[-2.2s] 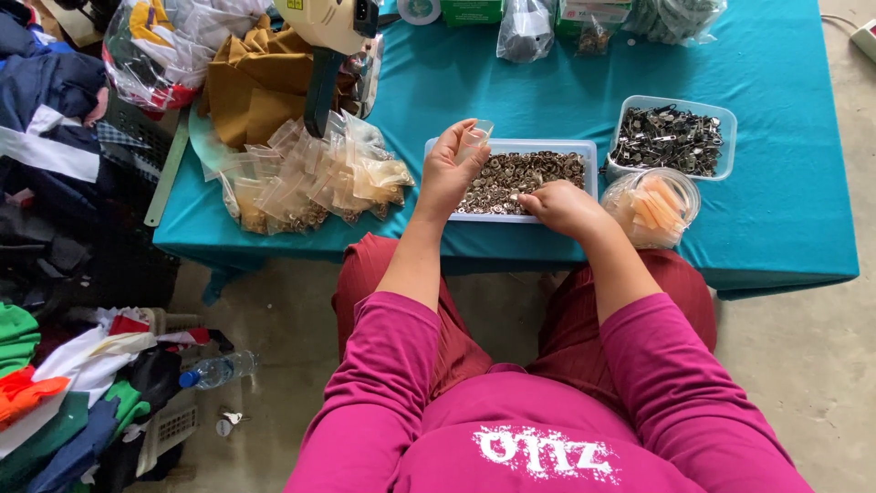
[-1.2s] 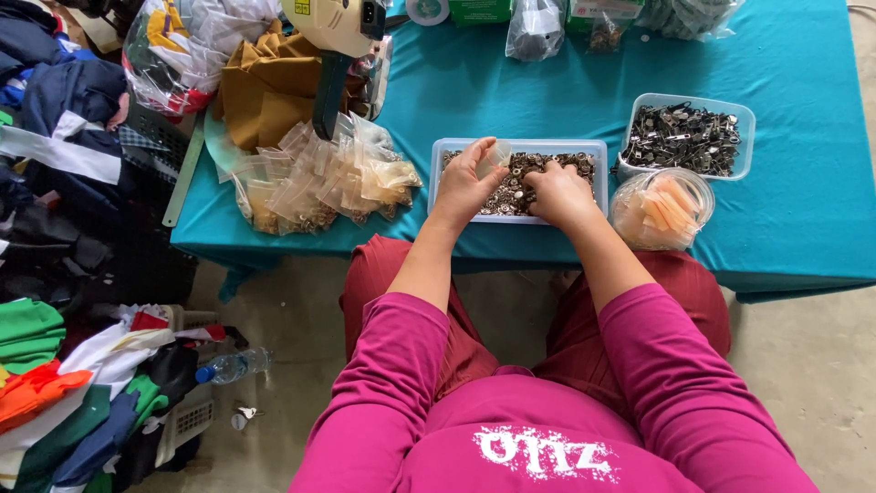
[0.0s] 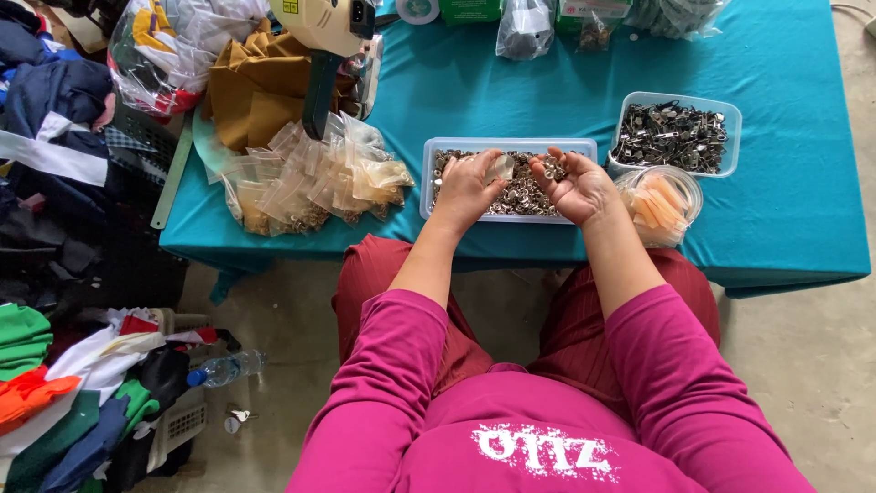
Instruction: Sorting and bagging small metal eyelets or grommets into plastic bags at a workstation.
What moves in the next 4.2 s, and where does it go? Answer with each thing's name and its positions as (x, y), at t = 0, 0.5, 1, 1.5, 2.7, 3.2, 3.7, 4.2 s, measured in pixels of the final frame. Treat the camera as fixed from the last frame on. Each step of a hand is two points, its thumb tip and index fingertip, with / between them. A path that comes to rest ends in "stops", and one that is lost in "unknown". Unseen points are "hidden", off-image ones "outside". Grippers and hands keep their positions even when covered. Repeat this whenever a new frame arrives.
small clear zip bag: (498, 170) (501, 170) (508, 179) stops
handful of metal eyelets: (553, 168) (544, 175) (541, 178) (535, 178) stops
left hand: (506, 182)/(502, 153) (506, 181)/(503, 152) (511, 192)/(514, 161) stops
right hand: (563, 154)/(552, 150) (546, 160)/(538, 153) (540, 174)/(534, 159) stops

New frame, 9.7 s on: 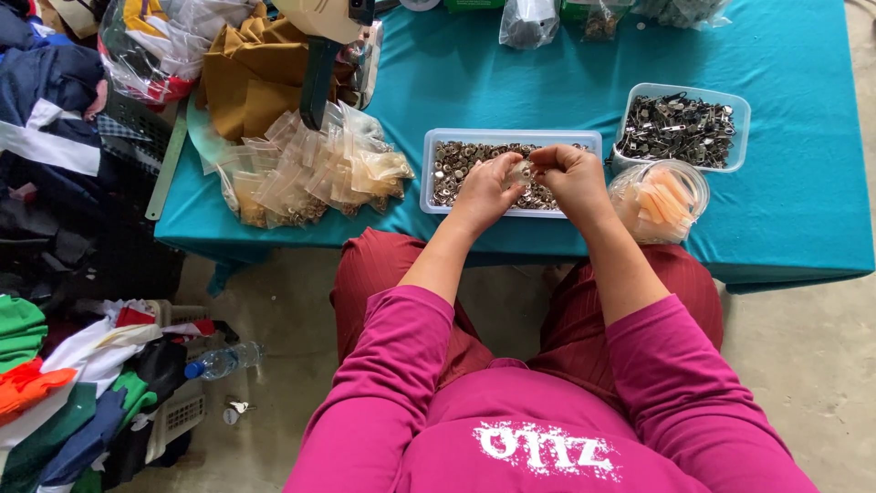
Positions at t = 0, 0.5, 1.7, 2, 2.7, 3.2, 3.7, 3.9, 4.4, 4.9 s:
small clear zip bag: (519, 174) (519, 174) (517, 174) (511, 163) (498, 153) (508, 164) (514, 165) (515, 167) (518, 170) (519, 173)
left hand: (523, 188)/(523, 158) (523, 188)/(522, 159) (522, 188)/(522, 156) (517, 176)/(514, 148) (509, 164)/(498, 138) (516, 175)/(511, 148) (522, 180)/(518, 149) (522, 183)/(520, 152) (522, 186)/(520, 154) (524, 191)/(523, 157)
right hand: (544, 174)/(531, 154) (552, 172)/(533, 140) (538, 166)/(522, 138) (542, 177)/(527, 162) (538, 186)/(529, 189) (552, 162)/(548, 146) (558, 163)/(555, 142) (561, 162)/(557, 143) (554, 162)/(551, 138) (543, 170)/(538, 151)

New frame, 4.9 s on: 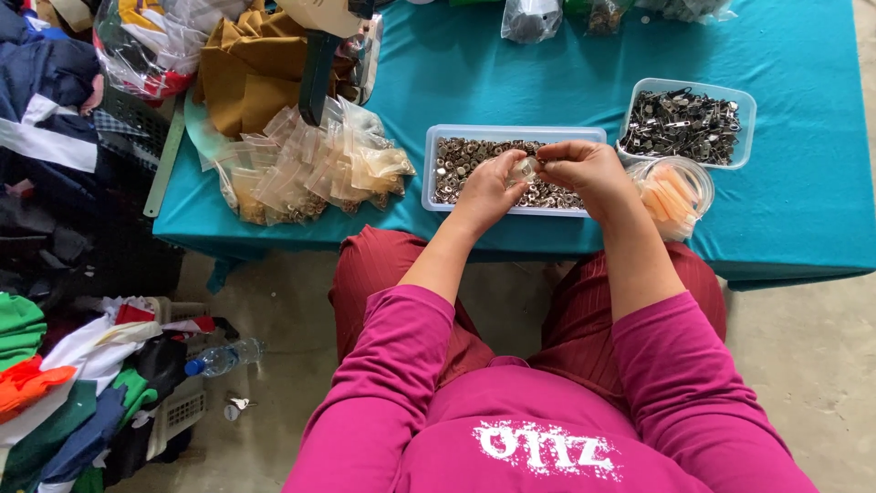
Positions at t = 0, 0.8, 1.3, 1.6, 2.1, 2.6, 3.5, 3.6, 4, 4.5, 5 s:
left hand: (526, 189)/(525, 155) (526, 190)/(526, 156) (526, 190)/(525, 156) (526, 190)/(525, 156) (525, 189)/(525, 156) (526, 189)/(525, 157) (525, 189)/(526, 158) (524, 189)/(527, 159) (521, 186)/(525, 156) (536, 185)/(533, 143) (531, 193)/(537, 179)
right hand: (546, 169)/(540, 150) (543, 165)/(542, 148) (548, 173)/(540, 154) (544, 171)/(538, 152) (545, 173)/(537, 152) (549, 171)/(537, 153) (544, 167)/(527, 139) (542, 166)/(524, 136) (524, 169)/(523, 124) (535, 166)/(530, 163) (532, 160)/(540, 123)

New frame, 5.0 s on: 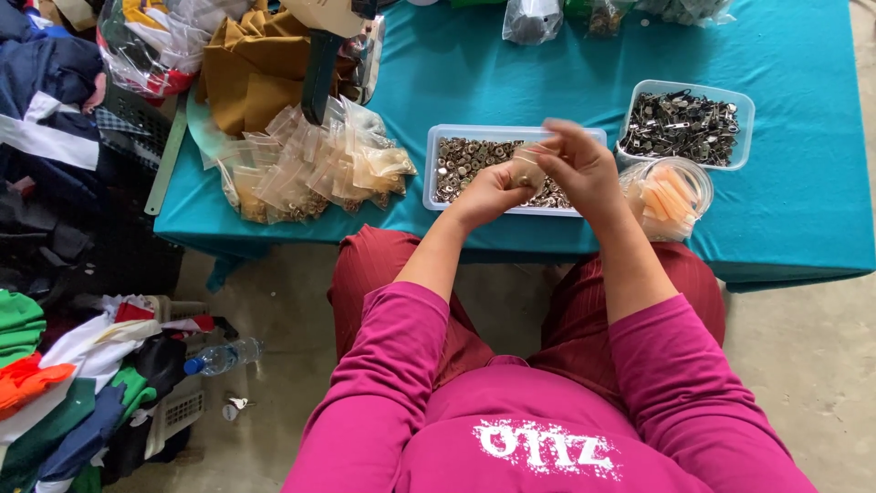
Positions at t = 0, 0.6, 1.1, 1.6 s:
small clear zip bag: (528, 167) (529, 174) (406, 106) (370, 133)
left hand: (532, 192)/(538, 179) (534, 159)/(542, 151) (401, 108)/(406, 102) (389, 136)/(359, 127)
right hand: (534, 160)/(542, 122) (533, 161)/(533, 163) (547, 158)/(547, 136) (546, 181)/(545, 168)

